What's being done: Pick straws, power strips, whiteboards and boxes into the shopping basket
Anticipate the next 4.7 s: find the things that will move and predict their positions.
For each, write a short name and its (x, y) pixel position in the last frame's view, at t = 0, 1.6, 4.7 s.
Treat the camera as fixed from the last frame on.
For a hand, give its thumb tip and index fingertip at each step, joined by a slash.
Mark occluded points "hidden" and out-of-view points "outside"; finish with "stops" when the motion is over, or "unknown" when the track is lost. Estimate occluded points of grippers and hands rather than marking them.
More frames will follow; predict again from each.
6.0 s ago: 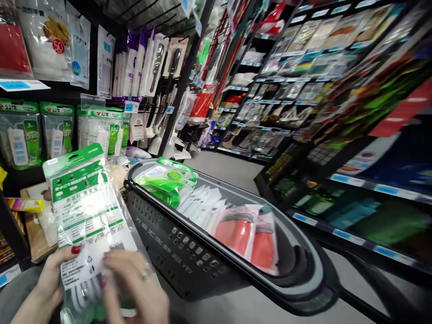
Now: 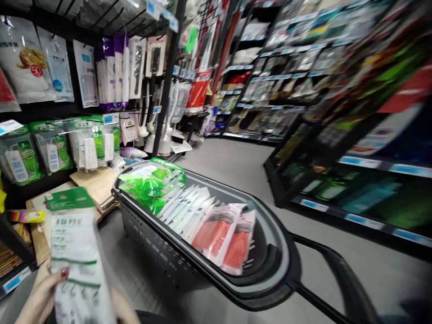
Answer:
packaged 1.8 m white power strip: (78, 265) (159, 193) (192, 207)
packaged 1.8 m white power strip: (89, 146) (89, 146) (88, 234)
left hand: (70, 266)/(67, 252) (156, 181)/(155, 176) (76, 236)/(73, 227)
right hand: (94, 280)/(82, 273) (179, 257)/(172, 264) unknown

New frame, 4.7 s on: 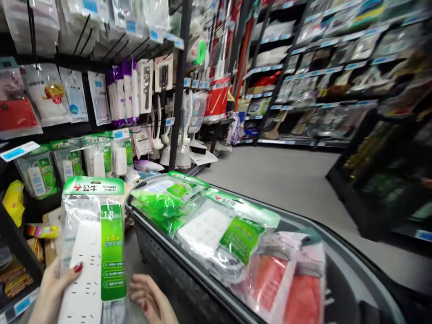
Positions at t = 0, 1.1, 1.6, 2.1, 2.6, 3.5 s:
packaged 1.8 m white power strip: (93, 257) outside outside (103, 319) (85, 294) (101, 278)
left hand: (80, 258)/(79, 247) outside/(67, 323) outside outside/(87, 323) outside outside/(80, 318)

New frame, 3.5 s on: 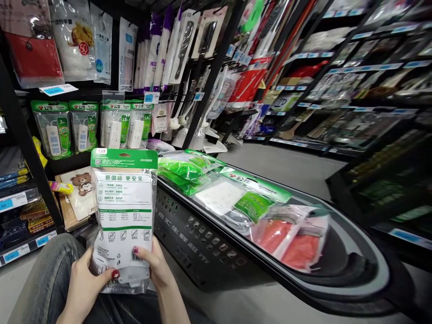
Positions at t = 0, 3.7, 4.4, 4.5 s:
packaged 1.8 m white power strip: (124, 222) (253, 202) stops
packaged 1.8 m white power strip: (115, 127) (136, 134) (114, 175) (114, 197)
left hand: (113, 266)/(106, 248) (134, 134)/(130, 134) (111, 177)/(103, 175) (109, 197)/(102, 195)

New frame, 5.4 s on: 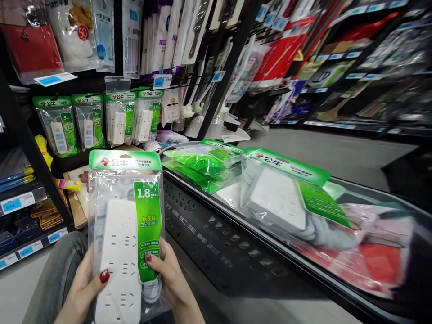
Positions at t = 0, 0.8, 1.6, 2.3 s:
packaged 1.8 m white power strip: (127, 241) (130, 241) (130, 242) (96, 231)
left hand: (107, 265)/(106, 236) (109, 260)/(108, 234) (109, 260)/(107, 233) (89, 254)/(91, 236)
right hand: (144, 253)/(138, 234) (147, 254)/(141, 234) (147, 251)/(140, 234) (118, 281)/(104, 266)

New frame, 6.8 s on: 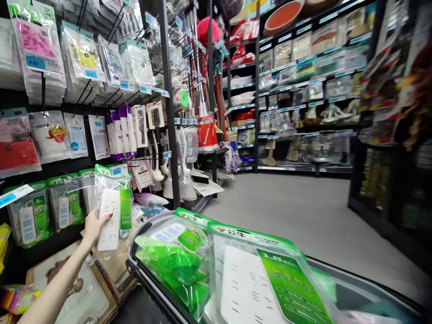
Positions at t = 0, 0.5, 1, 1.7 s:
packaged 1.8 m white power strip: (113, 211) (125, 205) outside outside
left hand: (108, 212)/(105, 210) (117, 217)/(114, 209) outside outside

